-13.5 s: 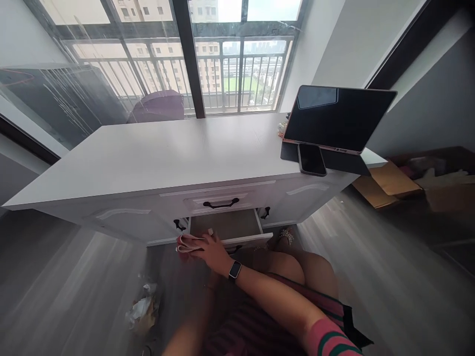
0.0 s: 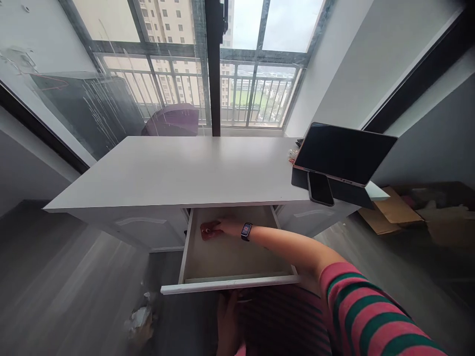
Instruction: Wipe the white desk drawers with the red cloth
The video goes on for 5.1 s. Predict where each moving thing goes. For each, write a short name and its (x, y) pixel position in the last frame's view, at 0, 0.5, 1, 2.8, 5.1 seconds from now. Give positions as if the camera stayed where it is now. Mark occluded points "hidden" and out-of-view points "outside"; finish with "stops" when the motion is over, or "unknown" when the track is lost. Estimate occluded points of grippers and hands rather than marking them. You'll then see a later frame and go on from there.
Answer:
red cloth: (209, 230) (205, 230) (200, 230) (247, 246) (270, 253)
white drawer with black handle: hidden hidden (230, 272) (233, 242) (235, 246)

